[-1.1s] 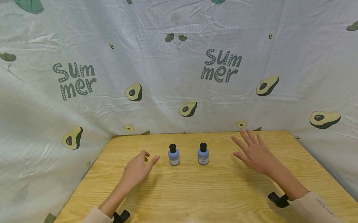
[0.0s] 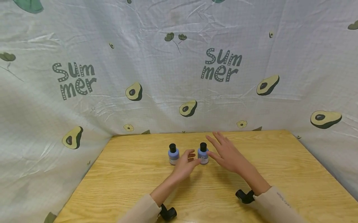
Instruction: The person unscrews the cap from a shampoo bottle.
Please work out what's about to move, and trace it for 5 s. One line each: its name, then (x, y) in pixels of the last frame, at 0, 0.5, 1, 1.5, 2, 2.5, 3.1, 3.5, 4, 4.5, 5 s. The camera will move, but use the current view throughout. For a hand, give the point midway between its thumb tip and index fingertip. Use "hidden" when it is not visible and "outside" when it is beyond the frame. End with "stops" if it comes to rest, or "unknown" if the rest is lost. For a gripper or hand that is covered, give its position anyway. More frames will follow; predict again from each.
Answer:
blue shampoo bottle with black cap: (203, 154) (203, 154) (201, 157) (199, 164) (196, 169) stops
left hand: (195, 154) (202, 153) (202, 155) (200, 162) (197, 169) (196, 171) stops
right hand: (204, 145) (206, 142) (206, 144) (205, 150) (199, 160) (198, 163) stops

